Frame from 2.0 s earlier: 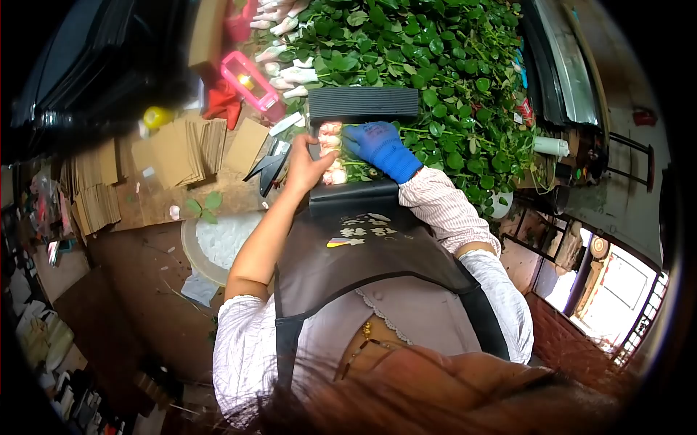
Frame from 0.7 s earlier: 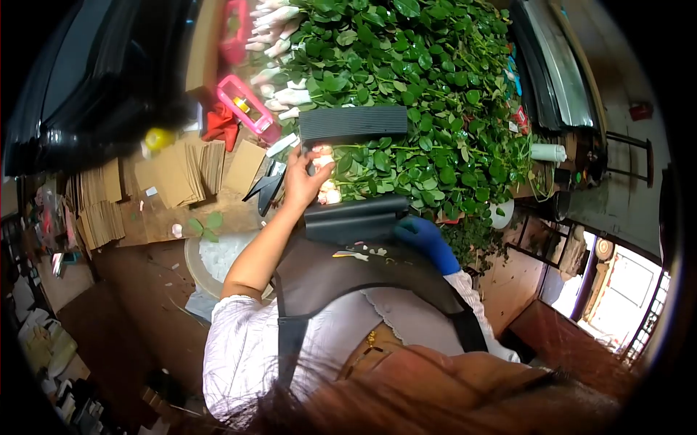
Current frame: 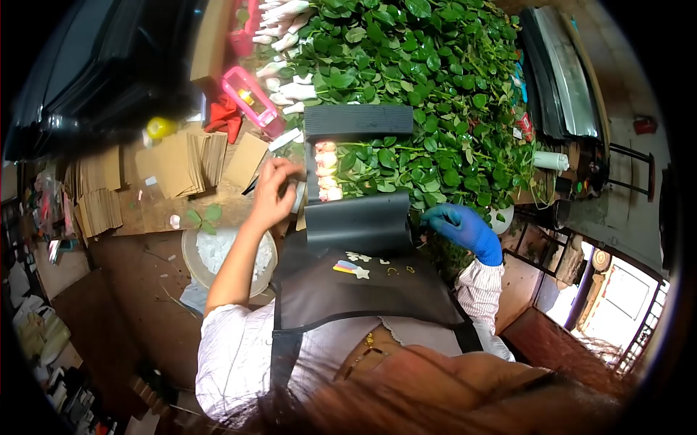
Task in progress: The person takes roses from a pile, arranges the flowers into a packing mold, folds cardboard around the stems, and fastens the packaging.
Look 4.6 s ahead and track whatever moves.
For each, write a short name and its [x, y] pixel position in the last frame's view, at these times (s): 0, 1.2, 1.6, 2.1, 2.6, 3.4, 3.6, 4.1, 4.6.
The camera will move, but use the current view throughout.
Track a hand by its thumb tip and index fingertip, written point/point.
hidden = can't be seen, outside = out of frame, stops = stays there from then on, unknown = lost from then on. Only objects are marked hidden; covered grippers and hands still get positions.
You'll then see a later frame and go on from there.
black corrugated wrapping sheet: [357, 215] [360, 169] [360, 156] [365, 148] [375, 144] stops
brown cardboard piece: [245, 161] [245, 161] [245, 161] [237, 172] [332, 169] [333, 168] [332, 169] [334, 166] [330, 159]
pale pink rose with leafy stem: hidden hidden hidden hidden hidden [427, 7] [414, 12] [405, 184] [403, 190]
left hand: [297, 186]/[300, 166] [344, 181]/[355, 156] [343, 184]/[360, 148] [353, 175]/[360, 149] [359, 181]/[360, 148] [338, 191]/[343, 177] [336, 192]/[346, 173] [344, 204]/[340, 158] [339, 201]/[337, 181]
right hand: [434, 223]/[426, 219] [361, 186]/[367, 169] [351, 193]/[359, 184] [236, 154]/[232, 151] [346, 174]/[358, 177] [436, 37]/[439, 19] [442, 35]/[444, 28] [465, 186]/[459, 177] [444, 8]/outside

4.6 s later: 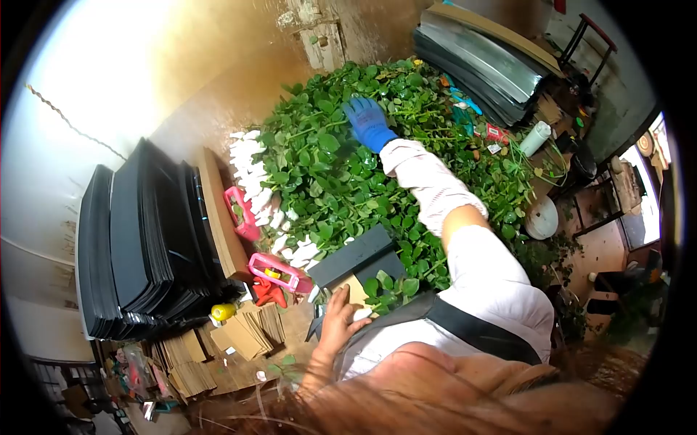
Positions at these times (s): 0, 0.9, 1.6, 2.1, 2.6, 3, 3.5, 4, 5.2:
pale pink rose with leafy stem: [332, 125] [410, 278] stops
pale pink rose with leafy stem: hidden hidden [365, 189] [424, 259] [406, 269] stops
pale pink rose with leafy stem: hidden hidden hidden hidden [314, 152] [319, 145] [373, 225] [408, 251] [410, 247]
white mesh bud sleeve: hidden hidden [241, 252] [357, 301] hidden hidden hidden hidden hidden
left hand: [368, 320]/[359, 306] [368, 322]/[360, 298] [361, 312]/[360, 302] [361, 311]/[351, 290] [361, 309]/[356, 290] [359, 301]/[357, 293] [358, 301]/[351, 292] [356, 298]/[348, 287] [357, 297]/[347, 281]
right hand: [350, 120]/[344, 106] [443, 216]/[435, 211] [403, 170]/[388, 165] [463, 240]/[453, 235] [335, 135]/[326, 127] [351, 121]/[337, 119] [421, 181]/[391, 189] [447, 236]/[429, 222] [341, 142]/[338, 138]

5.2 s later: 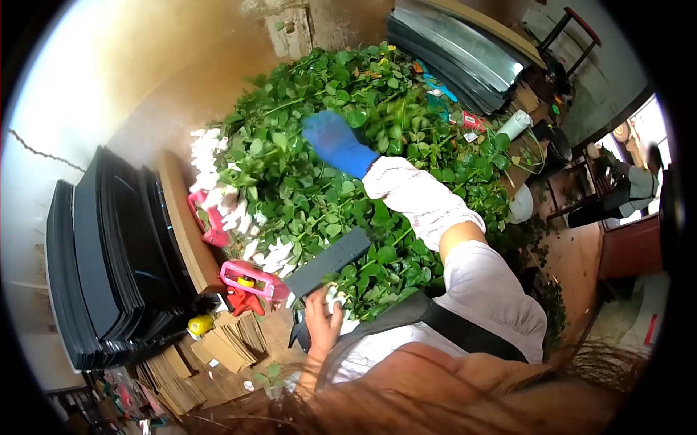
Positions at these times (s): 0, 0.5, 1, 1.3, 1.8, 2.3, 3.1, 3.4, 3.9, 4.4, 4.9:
open pale pink rose with leafy stem: [300, 152] [382, 237] [355, 266] [350, 271] [355, 267] [349, 274] [348, 276] [346, 279] [336, 286] [388, 282] [382, 287]
white mesh bud sleeve: [215, 199] [323, 310] [317, 297] [321, 291] [314, 302] [293, 328] hidden hidden hidden hidden hidden
white mesh bud sleeve: hidden hidden hidden [333, 303] [333, 303] [333, 303] [324, 314] [336, 350] hidden hidden hidden
left hand: [338, 303]/[326, 288] [337, 305]/[324, 289] [336, 302]/[316, 289] [320, 298]/[314, 299] [311, 308]/[309, 309] [300, 320]/[299, 322] [311, 320]/[314, 320] [334, 332]/[327, 334] [308, 383]/[299, 379] [332, 329]/[313, 304] [319, 325]/[310, 311]
right hand: [311, 138]/[306, 133] [420, 204]/[407, 200] [372, 284]/[356, 267] [341, 286]/[341, 271] [345, 284]/[346, 270] [346, 296]/[343, 273] [353, 307]/[340, 267] [364, 314]/[339, 269] [346, 305]/[332, 277] [381, 295]/[369, 277] [376, 304]/[366, 278]

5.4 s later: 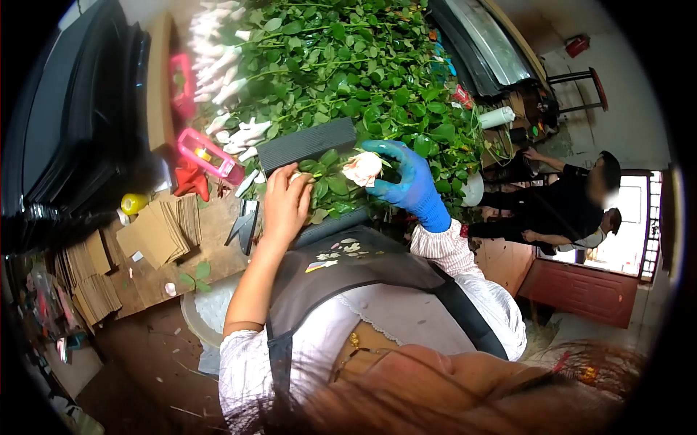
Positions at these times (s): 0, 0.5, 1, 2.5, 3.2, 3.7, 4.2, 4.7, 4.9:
pale pink rose with leafy stem: [332, 172] [324, 175] stops
open pale pink rose with leafy stem: [376, 170] [382, 183] [547, 189] hidden hidden hidden hidden hidden hidden
pale pink rose with leafy stem: hidden hidden hidden [290, 29] [366, 147] [361, 154] [331, 161] stops
white mesh bud sleeve: hidden hidden hidden [211, 44] [296, 173] [242, 250] hidden hidden hidden
left hand: [309, 189]/[308, 174] [369, 194]/[368, 175] [307, 190]/[311, 173] [306, 196]/[296, 175] [276, 169]/[271, 154] [222, 236]/[231, 241] [269, 217]/[269, 206] [307, 226]/[283, 190] [308, 226]/[288, 185]
right hand: [366, 183]/[367, 144] [368, 196]/[369, 161] [512, 181]/[528, 176] [319, 20]/[313, 9] [420, 131]/[403, 119] [417, 144]/[405, 133] [352, 191]/[338, 179] [318, 208]/[317, 199] [317, 202]/[315, 198]

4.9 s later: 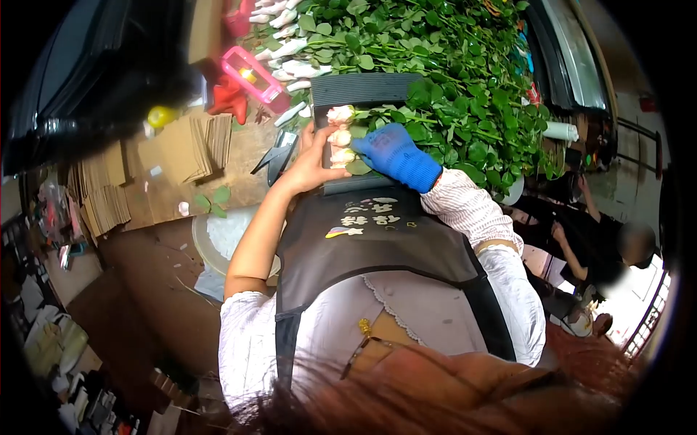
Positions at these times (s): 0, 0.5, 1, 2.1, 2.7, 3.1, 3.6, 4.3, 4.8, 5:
black corrugated wrapping sheet: [366, 134] [366, 134] [366, 134] [366, 134] [366, 134] [366, 134] [369, 175] [369, 145] [363, 142] [365, 136]
brown cardboard piece: [174, 152] [174, 152] [174, 152] [174, 152] [325, 142] [346, 143] [349, 143] [341, 120] hidden hidden
left hand: [346, 176]/[336, 127] [347, 157]/[337, 133] [345, 146]/[321, 125] [206, 146]/[169, 156] [339, 179]/[294, 136] [333, 155]/[332, 132] [353, 168]/[349, 121] [346, 153]/[353, 138] [351, 160]/[357, 149] [350, 162]/[352, 154]
right hand: [363, 153]/[362, 148] [358, 148]/[361, 140] [357, 136]/[362, 132] [367, 136]/[358, 114] [341, 147]/[334, 136] [358, 132]/[367, 141] [402, 189]/[405, 177] [364, 132]/[366, 124] [363, 133]/[355, 124] [369, 141]/[353, 128]

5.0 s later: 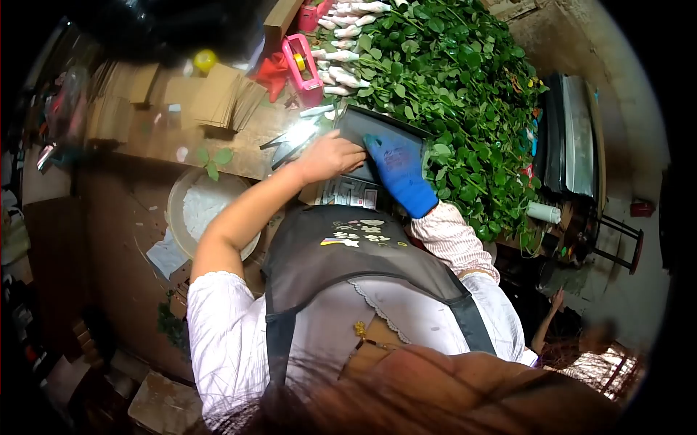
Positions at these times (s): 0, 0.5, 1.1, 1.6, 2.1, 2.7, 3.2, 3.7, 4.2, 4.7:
black corrugated wrapping sheet: [377, 149] [373, 146] [373, 147] [371, 147] [370, 146] [372, 145] [389, 141] [394, 153] [385, 151] [396, 145]
black and silver stapler: [291, 141] [293, 140] [316, 141] [300, 152] [310, 167] [323, 108] [317, 129] [458, 169] [419, 190] [424, 176]
left hand: [358, 163]/[363, 156] [290, 162]/[282, 132] [300, 158]/[314, 137] [281, 157]/[285, 145] [303, 159]/[302, 155] [315, 105]/[317, 102] [327, 159]/[318, 131] [389, 181]/[413, 139] [384, 177]/[405, 146] [384, 163]/[377, 128]
right hand: [380, 153]/[370, 138] [377, 166]/[369, 143] [376, 167]/[368, 142] [380, 166]/[367, 141] [381, 164]/[368, 140] [378, 168]/[369, 142] [337, 198]/[363, 131] [435, 178]/[444, 166] [409, 214]/[431, 189] [404, 202]/[428, 165]

